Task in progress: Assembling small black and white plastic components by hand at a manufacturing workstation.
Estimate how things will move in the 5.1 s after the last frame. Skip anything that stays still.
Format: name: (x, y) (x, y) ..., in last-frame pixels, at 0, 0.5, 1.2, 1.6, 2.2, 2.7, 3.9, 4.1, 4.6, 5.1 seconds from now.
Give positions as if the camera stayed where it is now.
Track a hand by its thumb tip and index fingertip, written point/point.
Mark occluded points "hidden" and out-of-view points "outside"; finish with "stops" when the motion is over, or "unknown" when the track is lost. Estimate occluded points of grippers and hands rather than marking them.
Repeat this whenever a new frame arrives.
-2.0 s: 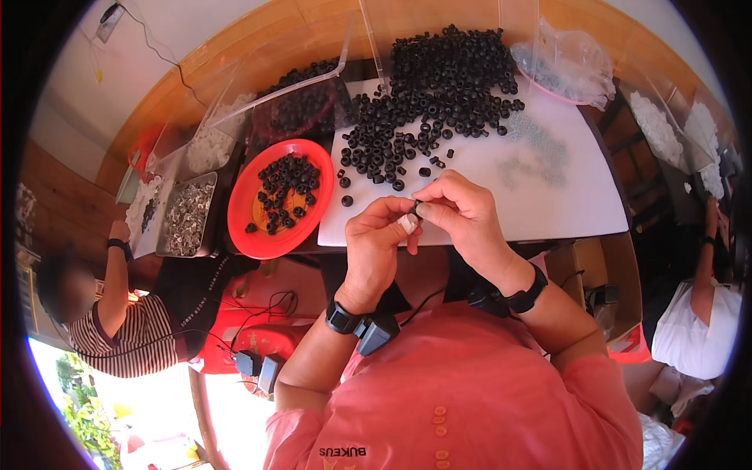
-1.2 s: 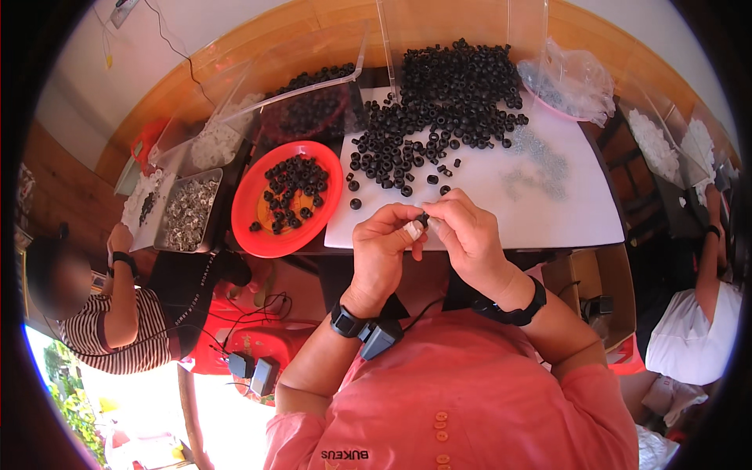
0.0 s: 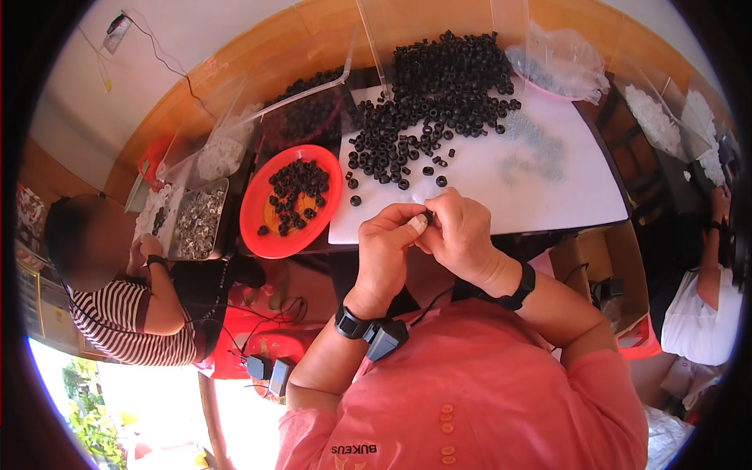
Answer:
black plastic ring: (428, 217) (433, 233) (438, 233) hidden hidden hidden hidden hidden hidden hidden
left hand: (420, 217)/(426, 209) (427, 236)/(438, 234) (414, 247)/(420, 237) (416, 245)/(431, 232) (426, 238)/(440, 217) (438, 227)/(441, 213) (436, 225)/(440, 221) (444, 228)/(446, 217) (350, 202)/(331, 171) (424, 211)/(396, 165)
right hand: (423, 223)/(432, 211) (433, 238)/(440, 225) (429, 247)/(442, 229) (434, 235)/(440, 227) (445, 226)/(450, 216) (446, 221)/(447, 219) (453, 215)/(457, 214) (458, 216)/(460, 214) (469, 221)/(471, 219) (469, 224)/(471, 220)

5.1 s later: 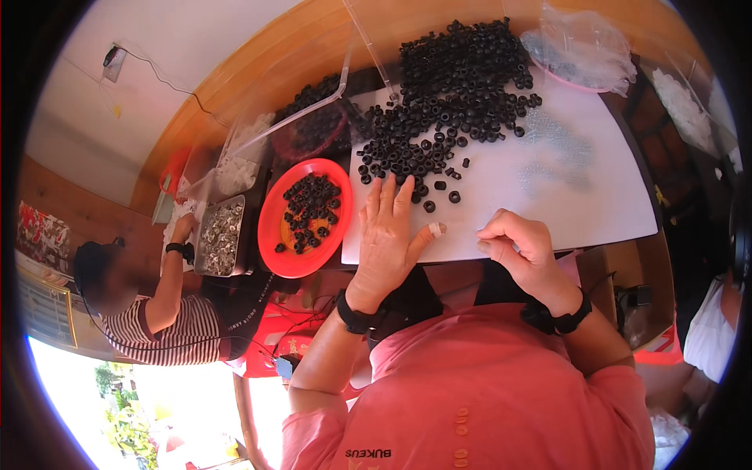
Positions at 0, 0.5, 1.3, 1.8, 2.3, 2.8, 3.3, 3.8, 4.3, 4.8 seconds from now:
black plastic ring: (378, 214) (378, 214) (378, 214) (378, 214) (388, 212) (398, 210) (446, 231) (438, 225) stops
small black plastic insert: (465, 162) (465, 162) (465, 162) (465, 162) (465, 162) (465, 162) (465, 162) (465, 162) (475, 156) (485, 220)
left hand: (439, 225)/(408, 177) (451, 223)/(418, 174) (504, 209)/(515, 200) (498, 236)/(497, 234) (402, 207)/(396, 203) (388, 208)/(391, 200) (431, 234)/(441, 222) (418, 230)/(428, 222) (427, 235)/(435, 219) (424, 237)/(433, 222)
right hand: (484, 242)/(486, 238) (561, 195)/(559, 191) (541, 200)/(543, 198) (513, 235)/(509, 226) (483, 229)/(485, 224) (486, 230)/(486, 224) (449, 231)/(448, 228) (458, 216)/(446, 198) (487, 153)/(481, 150) (503, 221)/(492, 216)

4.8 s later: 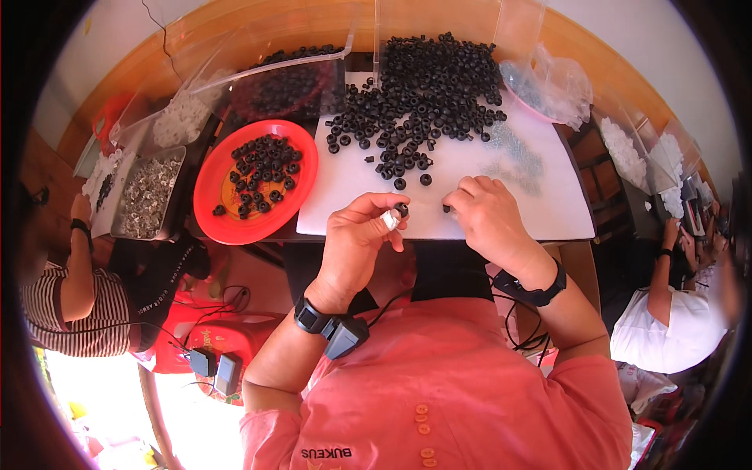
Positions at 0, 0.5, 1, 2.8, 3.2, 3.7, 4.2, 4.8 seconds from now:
small black plastic insert: (447, 208) (438, 209) (433, 201) hidden (434, 196) (419, 199) (415, 201) (414, 209)
right hand: (463, 211)/(455, 205) (454, 212)/(447, 209) (442, 205)/(445, 200) (451, 197)/(447, 194) (440, 200)/(443, 194) (425, 202)/(428, 196) (423, 203)/(422, 200) (427, 207)/(431, 203)

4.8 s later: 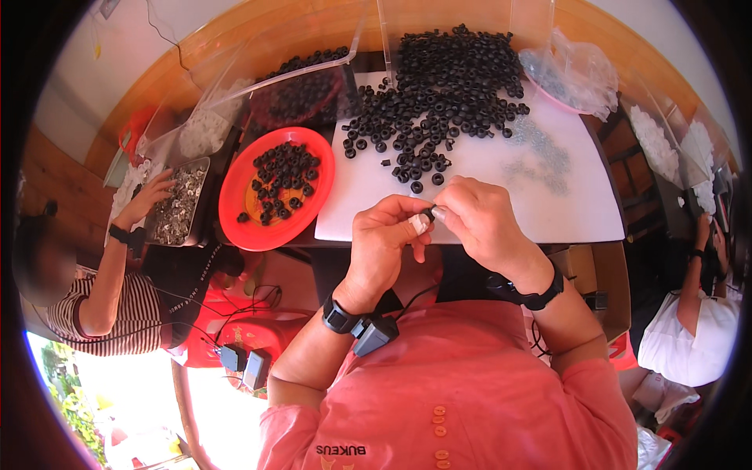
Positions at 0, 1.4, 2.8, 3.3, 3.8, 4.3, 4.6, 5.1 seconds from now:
left hand: (424, 215)/(428, 206) (417, 204)/(425, 198) (441, 239)/(459, 223) (453, 223)/(468, 211) (463, 221)/(466, 213) (464, 224)/(467, 218) (461, 222)/(465, 219) (463, 215)/(466, 210)
right hand: (443, 210)/(446, 206) (424, 216)/(440, 208) (461, 227)/(468, 214) (472, 223)/(470, 217) (476, 217)/(478, 219) (477, 219)/(481, 218) (473, 218)/(477, 216) (471, 206)/(470, 205)

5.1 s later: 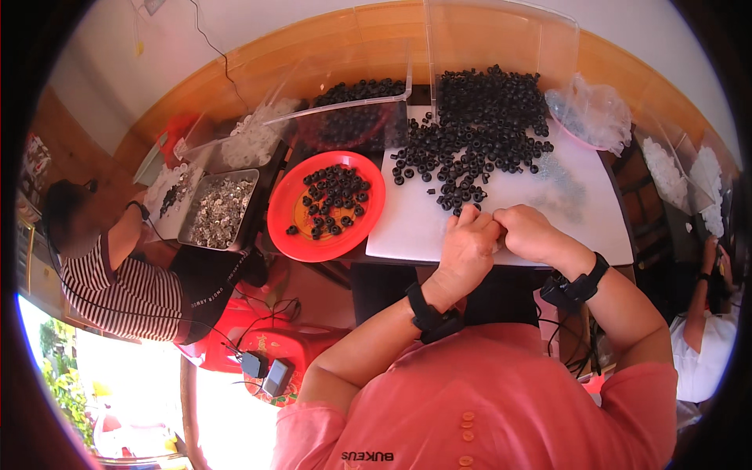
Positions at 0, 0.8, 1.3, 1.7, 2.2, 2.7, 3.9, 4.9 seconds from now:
left hand: (493, 242)/(497, 238) (366, 208)/(359, 181) (530, 256)/(539, 220) (506, 254)/(512, 231) (505, 214)/(511, 208) (503, 231)/(507, 235) (429, 218)/(434, 210) (437, 230)/(439, 220)
right hand: (500, 235)/(499, 234) (534, 235)/(531, 234) (556, 228)/(556, 224) (553, 227)/(553, 223) (549, 230)/(550, 225) (518, 244)/(519, 235) (491, 236)/(494, 233) (452, 249)/(439, 216)

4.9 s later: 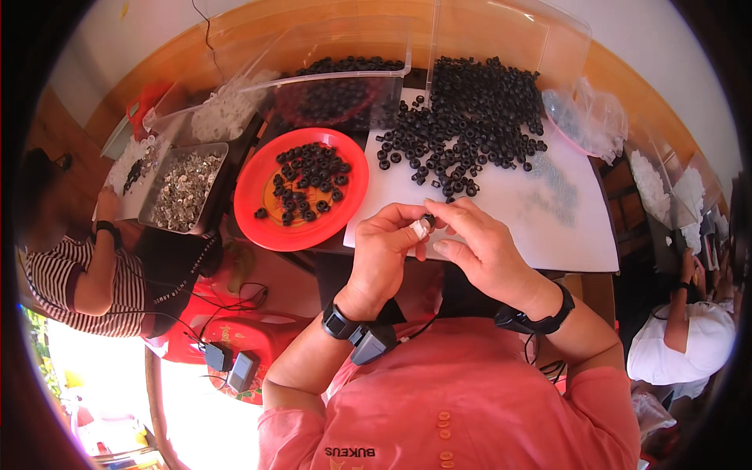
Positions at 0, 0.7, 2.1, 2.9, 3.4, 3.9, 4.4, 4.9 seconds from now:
black plastic ring: (429, 221) (432, 227) (464, 233) (462, 234) (462, 243) (466, 240) (463, 241) (470, 234)
small black plastic insert: (436, 184) hidden (480, 225) (472, 228) (471, 233) (470, 237) (468, 239) (474, 234)
left hand: (426, 221)/(429, 210) (430, 234)/(434, 219) (462, 238)/(465, 226) (461, 237)/(464, 226) (461, 242)/(464, 233) (460, 245)/(463, 235) (461, 242)/(463, 235) (465, 235)/(470, 232)
right hand: (442, 244)/(431, 207) (440, 183)/(440, 177) (484, 229)/(489, 224) (475, 228)/(478, 223) (471, 232)/(477, 229) (481, 241)/(481, 235) (474, 255)/(480, 243) (461, 242)/(483, 236)

